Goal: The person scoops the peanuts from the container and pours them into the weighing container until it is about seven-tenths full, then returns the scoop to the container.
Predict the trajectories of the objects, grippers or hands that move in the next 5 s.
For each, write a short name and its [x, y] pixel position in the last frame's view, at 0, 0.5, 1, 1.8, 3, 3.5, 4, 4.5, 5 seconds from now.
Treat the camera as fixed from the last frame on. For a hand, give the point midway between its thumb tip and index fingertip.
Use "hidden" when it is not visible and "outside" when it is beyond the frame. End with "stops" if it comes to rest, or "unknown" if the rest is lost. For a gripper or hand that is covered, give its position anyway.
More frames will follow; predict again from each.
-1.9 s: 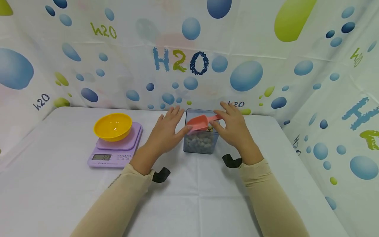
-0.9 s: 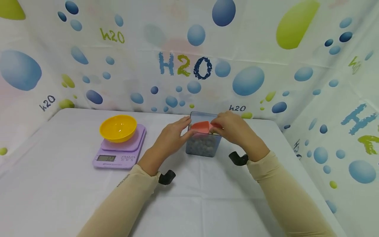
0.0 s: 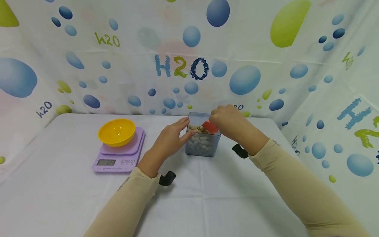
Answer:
pink plastic scoop: [210, 126] [207, 128] [206, 126] [201, 127] [205, 127] stops
right hand: [210, 124] [209, 128] [207, 127] [202, 129] [205, 127] [203, 127] [205, 123] stops

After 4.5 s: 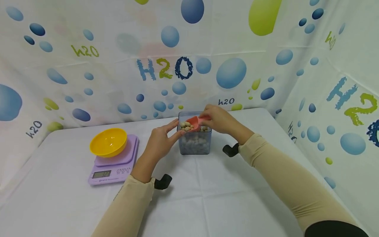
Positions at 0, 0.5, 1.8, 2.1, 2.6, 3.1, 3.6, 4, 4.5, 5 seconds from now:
pink plastic scoop: [193, 123] [194, 124] [201, 120] [201, 119] [200, 115] [187, 110] [155, 116] [130, 124] [119, 133] [115, 136]
right hand: [194, 122] [195, 122] [204, 118] [204, 117] [204, 114] [191, 109] [158, 113] [133, 122] [121, 132] [114, 135]

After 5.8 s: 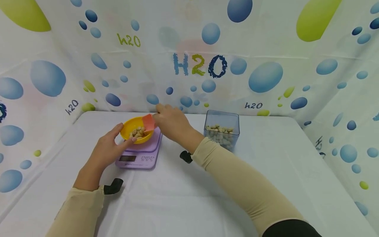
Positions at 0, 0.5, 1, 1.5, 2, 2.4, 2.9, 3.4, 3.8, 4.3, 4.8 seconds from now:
pink plastic scoop: [149, 122] [153, 121] [154, 121] [155, 122] [158, 122] [177, 118] [202, 116] [219, 114] [227, 116] [230, 122] [230, 126]
right hand: [151, 120] [155, 119] [158, 119] [158, 122] [161, 124] [179, 120] [206, 117] [223, 115] [232, 117] [233, 123] [231, 124]

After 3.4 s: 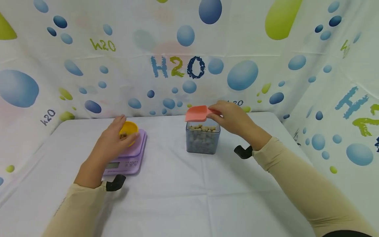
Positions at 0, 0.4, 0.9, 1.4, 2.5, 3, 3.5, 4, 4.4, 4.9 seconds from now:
pink plastic scoop: [198, 113] [207, 115] [210, 121] [210, 125] [208, 128] [204, 130] [200, 126] [200, 122] stops
left hand: [128, 124] [152, 120] [177, 121] [187, 123] stops
right hand: [202, 115] [211, 116] [213, 121] [211, 123] [208, 125] [203, 128] [200, 126] [201, 121] [203, 120] [206, 120]

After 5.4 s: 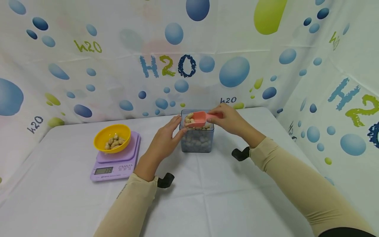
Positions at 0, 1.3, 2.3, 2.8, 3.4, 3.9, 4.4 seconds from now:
pink plastic scoop: [199, 119] [174, 112] [137, 123] [132, 125] [131, 123] [128, 124] [126, 125]
left hand: [180, 123] [145, 120] [100, 130] [96, 137] unknown
right hand: [202, 118] [179, 111] [140, 121] [134, 123] [132, 123] [129, 122] [128, 119]

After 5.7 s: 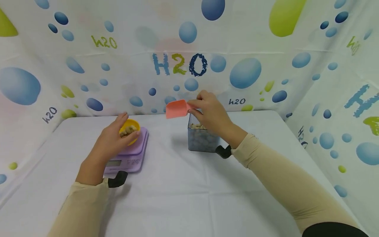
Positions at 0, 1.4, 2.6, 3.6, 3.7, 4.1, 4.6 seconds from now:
pink plastic scoop: [178, 109] [211, 117] [210, 124] [206, 125] [206, 124] [204, 125] [203, 128]
left hand: [130, 122] [188, 120] stops
right hand: [183, 108] [210, 113] [211, 122] [207, 123] [208, 122] [205, 123] [202, 128]

